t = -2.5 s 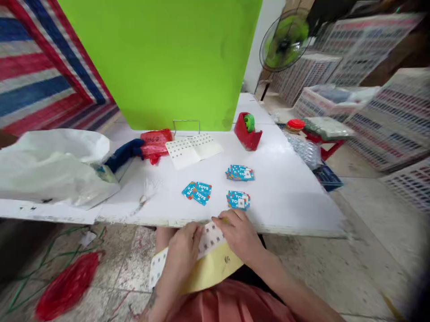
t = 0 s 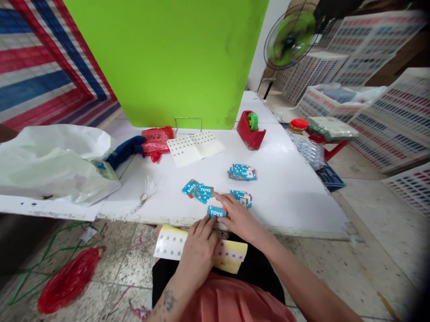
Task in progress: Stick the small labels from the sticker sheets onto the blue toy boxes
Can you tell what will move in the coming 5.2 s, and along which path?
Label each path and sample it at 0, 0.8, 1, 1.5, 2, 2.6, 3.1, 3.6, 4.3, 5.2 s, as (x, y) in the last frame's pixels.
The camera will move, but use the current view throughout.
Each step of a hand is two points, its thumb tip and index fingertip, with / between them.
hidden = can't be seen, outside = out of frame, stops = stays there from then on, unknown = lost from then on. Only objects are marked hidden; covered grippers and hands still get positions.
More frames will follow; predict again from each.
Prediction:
right hand: (223, 215)/(211, 192) (224, 210)/(224, 216) (225, 210)/(224, 215) (224, 210)/(224, 216) (223, 209)/(223, 204) (227, 209)/(225, 206) (227, 210)/(224, 206) (224, 212)/(218, 206) (220, 217)/(216, 209) (221, 217)/(221, 210)

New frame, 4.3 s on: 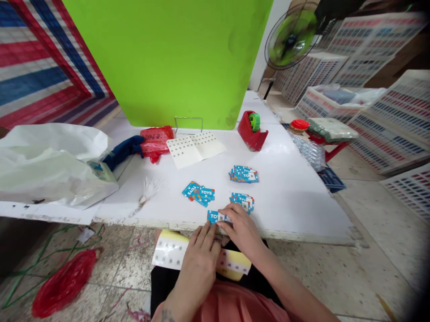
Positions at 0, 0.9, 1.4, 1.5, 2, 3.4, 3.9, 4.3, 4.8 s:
yellow sticker sheet with white labels: (202, 255) (201, 255) (202, 261) (203, 267) (207, 260) (207, 269) (209, 273) (211, 276) (211, 280)
blue TOYS card: (217, 216) (219, 217) (239, 206) (242, 205) (244, 202) stops
small white label: (221, 216) (224, 217) (233, 212) (235, 211) (246, 205) hidden hidden hidden hidden
left hand: (216, 248)/(220, 246) (219, 249)/(221, 247) (215, 251)/(218, 258) (215, 251)/(219, 257) (211, 238)/(214, 239) (204, 238)/(202, 254) (207, 242)/(204, 257) (209, 244)/(205, 260) (209, 246)/(206, 262)
right hand: (221, 221)/(218, 213) (222, 221)/(223, 214) (244, 205)/(239, 200) (247, 203)/(242, 197) (225, 236)/(217, 231) (211, 195)/(207, 178) (213, 192)/(204, 179) (211, 197)/(206, 180) (212, 193)/(207, 177)

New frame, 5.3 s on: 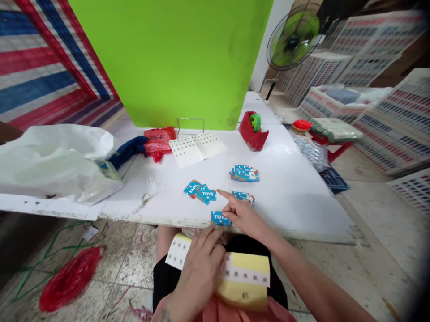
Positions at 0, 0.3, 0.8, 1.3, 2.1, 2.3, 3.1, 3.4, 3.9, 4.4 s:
yellow sticker sheet with white labels: (225, 271) (225, 270) (227, 269) (227, 269) (227, 269) (227, 269) (226, 272) (225, 273) (212, 262) (213, 264)
blue TOYS card: (221, 218) (220, 217) (220, 217) (220, 217) (220, 216) (220, 216) (220, 217) (224, 218) (242, 198) (242, 198)
small white label: hidden hidden (225, 218) (225, 218) (224, 217) (224, 216) (224, 216) (228, 217) (246, 200) (246, 200)
left hand: (223, 251)/(226, 249) (223, 243)/(226, 237) (225, 244)/(225, 239) (223, 244)/(225, 240) (226, 244)/(227, 241) (225, 243)/(228, 239) (226, 251)/(229, 249) (223, 253)/(224, 258) (217, 240)/(219, 240) (209, 230)/(204, 244)
right hand: (225, 212)/(217, 191) (228, 212)/(221, 197) (228, 212)/(228, 217) (227, 212)/(227, 217) (227, 212)/(226, 217) (227, 213)/(226, 216) (225, 221)/(224, 214) (229, 214)/(229, 212) (228, 235)/(219, 232) (225, 233)/(216, 227)

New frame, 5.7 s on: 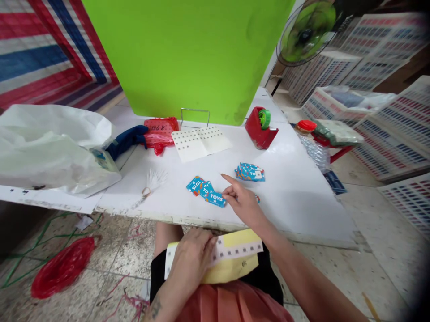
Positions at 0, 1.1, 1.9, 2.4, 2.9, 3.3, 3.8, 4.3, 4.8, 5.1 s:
yellow sticker sheet with white labels: (216, 256) (224, 260) (223, 260) (223, 261) (222, 248) (217, 258) (215, 260) (216, 258) (224, 258) (222, 256)
blue TOYS card: (216, 199) (224, 217) (223, 218) (241, 208) (251, 201) stops
blue TOYS card: (206, 191) (206, 191) (206, 191) (206, 191) (206, 191) (206, 191) (206, 191) (209, 194) (215, 206) (213, 204)
small white label: hidden (229, 217) (227, 217) (245, 209) (254, 202) (254, 202) hidden hidden hidden hidden
left hand: (214, 238)/(214, 247) (228, 247)/(229, 244) (224, 251)/(228, 249) (220, 253)/(222, 261) (216, 239)/(216, 228) (208, 227)/(204, 243) (203, 232)/(203, 244) (207, 237)/(207, 248) (219, 247)/(220, 256) (217, 248)/(218, 255)
right hand: (227, 196)/(221, 176) (231, 212)/(230, 215) (231, 223)/(230, 215) (247, 204)/(242, 203) (232, 233)/(225, 228) (225, 233)/(217, 229) (220, 202)/(218, 184) (218, 198)/(216, 178) (221, 205)/(219, 181) (220, 201)/(215, 182)

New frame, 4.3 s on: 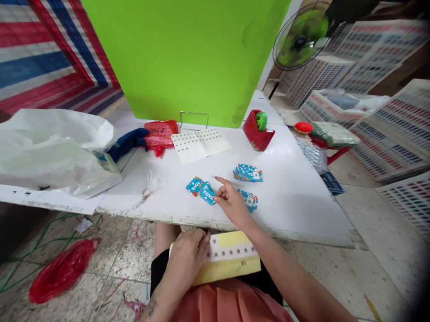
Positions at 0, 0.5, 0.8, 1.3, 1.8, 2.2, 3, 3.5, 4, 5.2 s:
yellow sticker sheet with white labels: (215, 257) (223, 257) (221, 254) (221, 256) (220, 256) (228, 259) (229, 257) (230, 256) (230, 256) (225, 260)
blue TOYS card: (208, 194) (214, 207) (213, 205) (211, 209) (220, 215) (227, 220) stops
left hand: (206, 236)/(206, 247) (218, 246)/(219, 254) (216, 247)/(217, 254) (215, 247)/(221, 248) (214, 247)/(220, 249) (228, 250)/(233, 246) (230, 248)/(231, 242) (230, 248)/(232, 242) (230, 247)/(231, 242) (220, 251)/(224, 258)
right hand: (217, 198)/(215, 178) (220, 205)/(218, 182) (219, 201)/(214, 183) (211, 209)/(205, 185) (216, 196)/(208, 180) (233, 216)/(224, 196) (235, 214)/(233, 219) (234, 213)/(232, 218) (232, 215)/(231, 216) (231, 223)/(227, 212)

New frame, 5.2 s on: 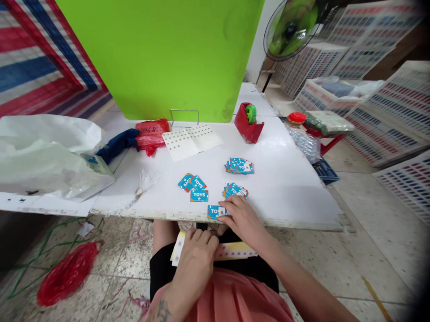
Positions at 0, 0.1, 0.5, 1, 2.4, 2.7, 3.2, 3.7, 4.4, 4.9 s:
yellow sticker sheet with white labels: (217, 250) (216, 250) (217, 250) (220, 248) (214, 256) (210, 244) (208, 236) stops
blue TOYS card: (218, 212) (218, 212) (229, 199) (233, 192) stops
blue TOYS card: (199, 195) (199, 195) (199, 195) (199, 195) (199, 195) (200, 197) (204, 206) stops
small white label: (222, 211) (223, 211) (234, 201) (236, 197) hidden hidden hidden hidden hidden hidden
left hand: (212, 243)/(216, 249) (211, 243)/(215, 250) (211, 244)/(216, 251) (212, 235)/(213, 231) (203, 232)/(200, 244) (202, 237)/(206, 239) (206, 233)/(210, 230) (208, 233)/(210, 229) stops
right hand: (222, 215)/(218, 205) (221, 216)/(219, 208) (234, 199)/(232, 194) (226, 232)/(219, 231) (218, 210)/(209, 197) (209, 214)/(199, 192) (215, 200)/(212, 200) (209, 201)/(209, 204) (209, 201)/(208, 204) (208, 201)/(208, 196)

